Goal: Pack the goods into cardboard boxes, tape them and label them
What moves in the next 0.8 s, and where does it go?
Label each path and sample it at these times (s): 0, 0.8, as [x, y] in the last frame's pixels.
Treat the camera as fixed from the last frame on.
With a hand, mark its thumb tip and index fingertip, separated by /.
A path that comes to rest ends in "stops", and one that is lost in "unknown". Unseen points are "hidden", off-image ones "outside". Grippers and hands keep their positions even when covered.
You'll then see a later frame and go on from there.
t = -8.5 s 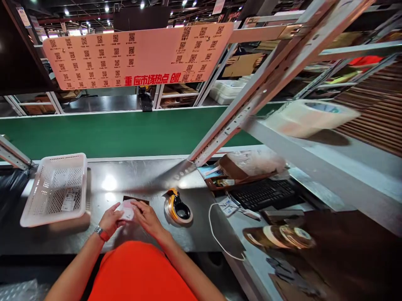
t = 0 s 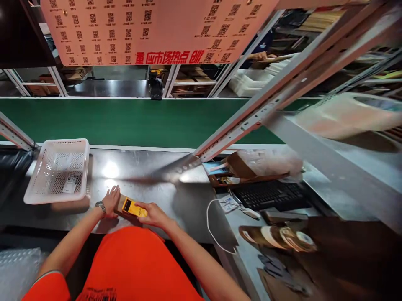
yellow tape dispenser: [134, 209] [154, 211]
right hand: [139, 218]/[133, 205] [155, 214]/[153, 207]

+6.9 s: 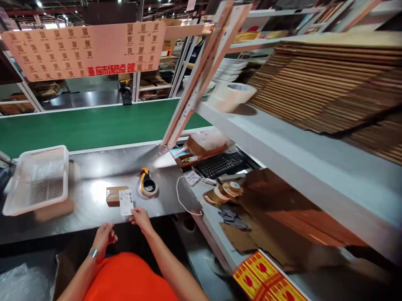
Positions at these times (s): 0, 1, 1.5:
small brown cardboard box: [116, 196] [124, 198] [123, 194]
white shipping label: [126, 202] [122, 196] [121, 193]
left hand: [116, 220]/[112, 228] [120, 204]/[124, 192] [123, 198]/[122, 187]
right hand: [129, 209]/[131, 213] [122, 203]/[124, 207] [128, 204]/[129, 204]

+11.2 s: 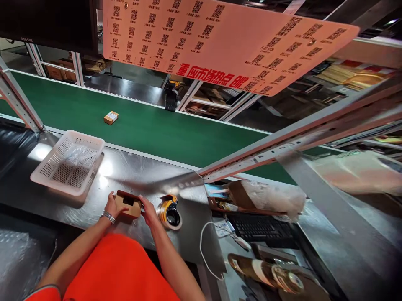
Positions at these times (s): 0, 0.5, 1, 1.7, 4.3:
yellow tape dispenser: [170, 213] [170, 213] [159, 204] [138, 204] [164, 204]
left hand: [127, 208]/[115, 192] [122, 199]/[120, 192] [123, 196]/[125, 195] unknown
right hand: [140, 197]/[137, 200] [153, 207]/[162, 204] [159, 202]/[158, 196] [144, 202]/[139, 201] unknown

